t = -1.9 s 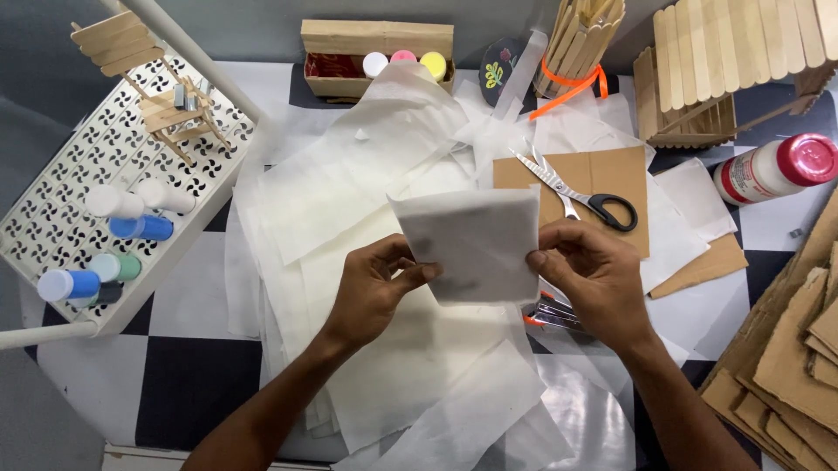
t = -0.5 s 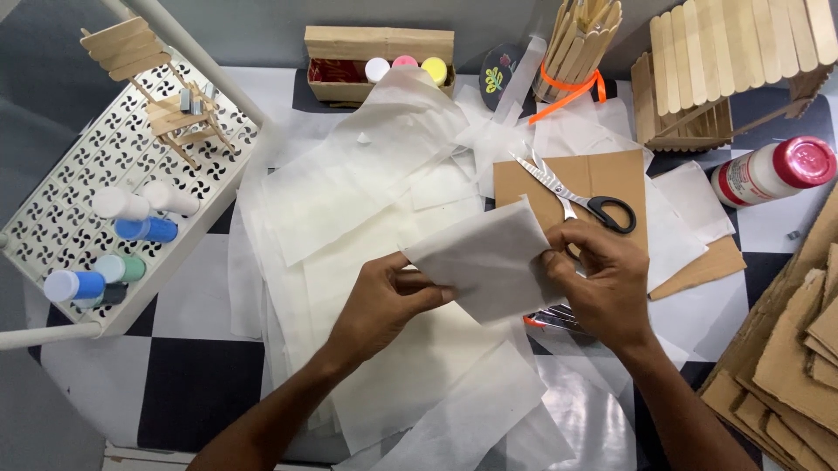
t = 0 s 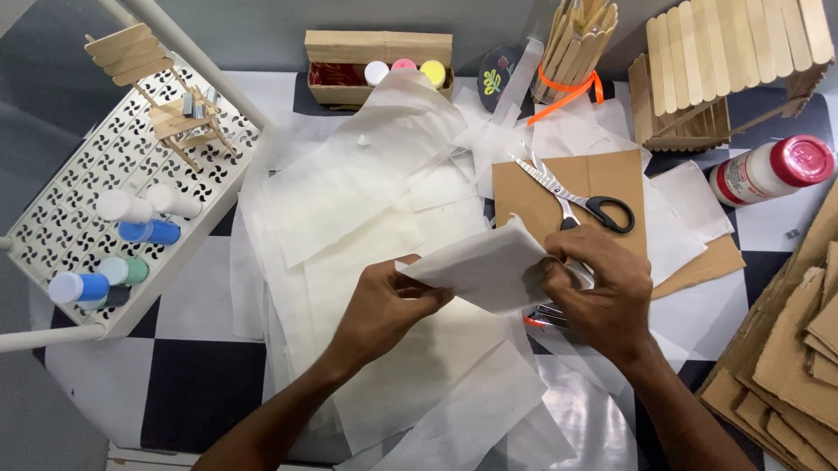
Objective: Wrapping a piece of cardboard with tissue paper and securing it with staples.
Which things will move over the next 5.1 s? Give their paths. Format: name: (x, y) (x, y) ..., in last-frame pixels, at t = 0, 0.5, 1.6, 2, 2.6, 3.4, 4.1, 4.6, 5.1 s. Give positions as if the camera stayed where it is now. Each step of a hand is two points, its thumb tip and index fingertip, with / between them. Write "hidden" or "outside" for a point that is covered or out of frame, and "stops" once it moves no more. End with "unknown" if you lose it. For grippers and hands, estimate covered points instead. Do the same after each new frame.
tissue-wrapped cardboard piece: (482, 268) (478, 291) (413, 186) (411, 187) (416, 190) (401, 184) (430, 201) (445, 217) (449, 222)
metal stapler with orange tip: (545, 318) (545, 318) (553, 314) (533, 261) (477, 282) (460, 269) (475, 286) (480, 301) (484, 301)
left hand: (452, 302)/(450, 275) (447, 317)/(449, 309) (419, 251)/(414, 230) (412, 246)/(408, 231) (423, 257)/(412, 229) (428, 250)/(404, 216) (450, 261)/(426, 251) (461, 276)/(438, 270) (468, 283)/(445, 273)
right hand: (546, 257)/(543, 258) (534, 273)/(525, 275) (577, 347)/(571, 300) (552, 296)/(542, 253) (469, 287)/(479, 262) (502, 255)/(477, 265) (491, 265)/(461, 281) (478, 280)/(464, 289) (477, 275)/(472, 297)

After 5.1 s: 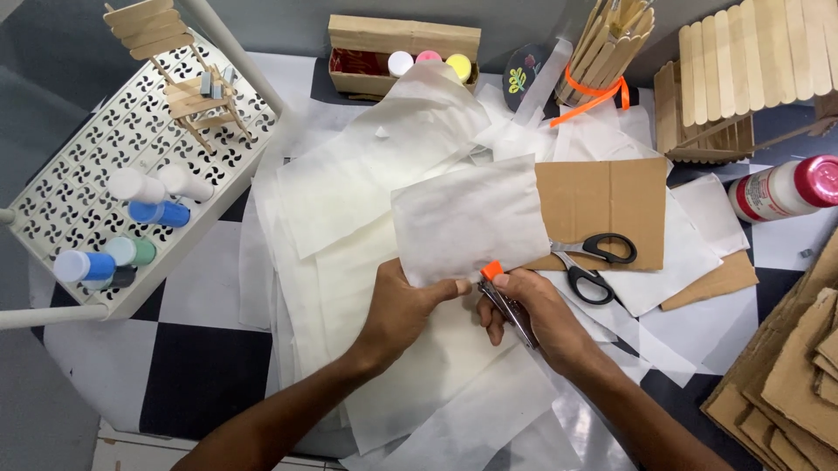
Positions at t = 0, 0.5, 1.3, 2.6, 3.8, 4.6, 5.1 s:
tissue-wrapped cardboard piece: (471, 221) (472, 221) (457, 208) (435, 196) (451, 200) (475, 225) (479, 232)
metal stapler with orange tip: (507, 304) (506, 304) (519, 291) (498, 272) (528, 298) (507, 315) (508, 318)
left hand: (489, 284)/(464, 272) (489, 285)/(468, 273) (479, 269)/(451, 264) (454, 256)/(430, 235) (466, 263)/(444, 247) (485, 289)/(462, 282) (493, 292)/(471, 284)
right hand: (495, 276)/(487, 298) (495, 275)/(488, 303) (519, 313)/(510, 261) (487, 286)/(491, 269) (533, 287)/(495, 278) (498, 283)/(488, 292) (489, 287)/(492, 300)

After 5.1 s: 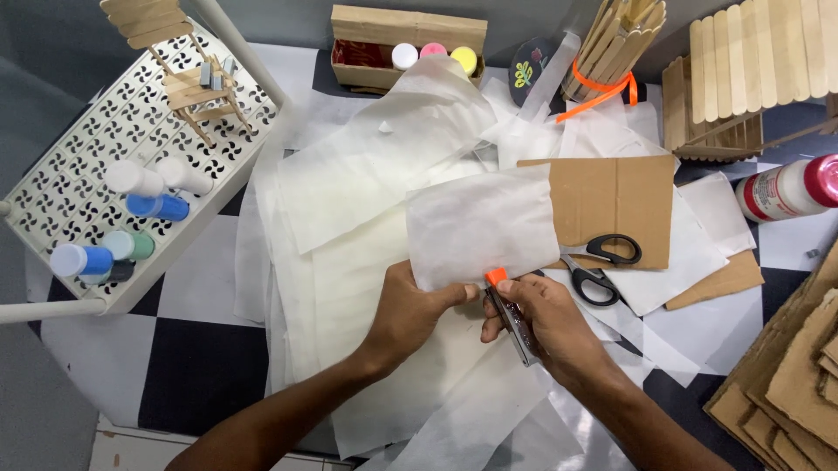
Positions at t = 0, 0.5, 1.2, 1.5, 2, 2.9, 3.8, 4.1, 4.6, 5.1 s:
tissue-wrapped cardboard piece: (483, 228) (469, 212) (490, 225) (497, 203) (465, 207) (484, 242) (487, 215) (447, 183) (480, 208) (471, 207)
metal stapler with orange tip: (511, 315) (520, 305) (579, 262) (578, 265) (555, 273) (571, 277) (564, 287) (518, 277) (516, 280) (513, 283)
left hand: (497, 289)/(475, 281) (489, 273)/(461, 265) (476, 287)/(456, 263) (465, 255)/(448, 217) (458, 247)/(452, 229) (463, 274)/(449, 239) (499, 289)/(479, 268) (453, 266)/(431, 251) (491, 287)/(470, 256) (470, 283)/(452, 263)
right hand: (492, 284)/(495, 297) (516, 276)/(500, 283) (546, 262)/(576, 229) (540, 261)/(571, 233) (518, 276)/(550, 250) (517, 283)/(548, 248) (504, 287)/(544, 260) (501, 295)/(517, 256) (496, 284)/(503, 269) (513, 278)/(516, 281)

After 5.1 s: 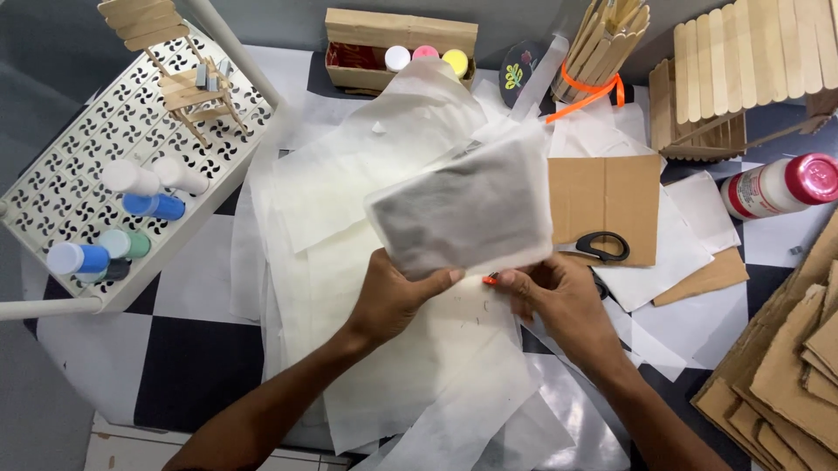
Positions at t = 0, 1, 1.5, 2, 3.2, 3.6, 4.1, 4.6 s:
tissue-wrapped cardboard piece: (463, 205) (478, 221) (467, 218) (472, 225) (440, 195) (443, 197) (457, 215) (438, 198)
metal stapler with orange tip: (504, 280) hidden hidden hidden (512, 271) (513, 273) (506, 302) (499, 273)
left hand: (462, 279)/(445, 261) (502, 290)/(475, 257) (490, 284)/(457, 246) (495, 291)/(458, 240) (470, 261)/(433, 208) (457, 265)/(434, 228) (478, 273)/(449, 248) (457, 256)/(438, 234)
right hand: (504, 275)/(507, 278) (495, 281)/(494, 270) (486, 282)/(485, 270) (488, 290)/(491, 264) (501, 289)/(513, 257) (494, 289)/(509, 254) (503, 268)/(485, 288) (486, 280)/(495, 250)

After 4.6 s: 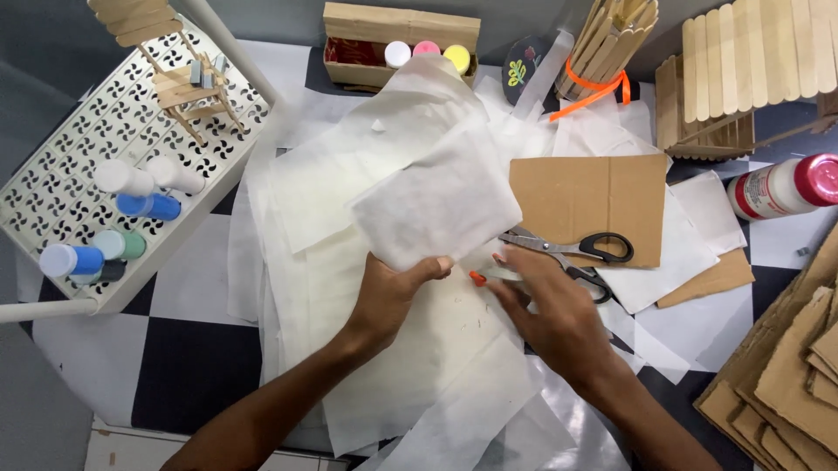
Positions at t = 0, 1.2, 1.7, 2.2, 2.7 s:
tissue-wrapped cardboard piece: (439, 199) (456, 214) (466, 222) (456, 219) (433, 202)
metal stapler with orange tip: (501, 276) (502, 298) (501, 311) (511, 288) (512, 278)
left hand: (459, 258)/(439, 235) (485, 276)/(456, 245) (494, 287)/(471, 267) (473, 281)/(459, 268) (451, 262)/(438, 245)
right hand: (488, 282)/(497, 252) (504, 276)/(476, 283) (487, 287)/(480, 286) (499, 286)/(491, 282) (502, 281)/(526, 258)

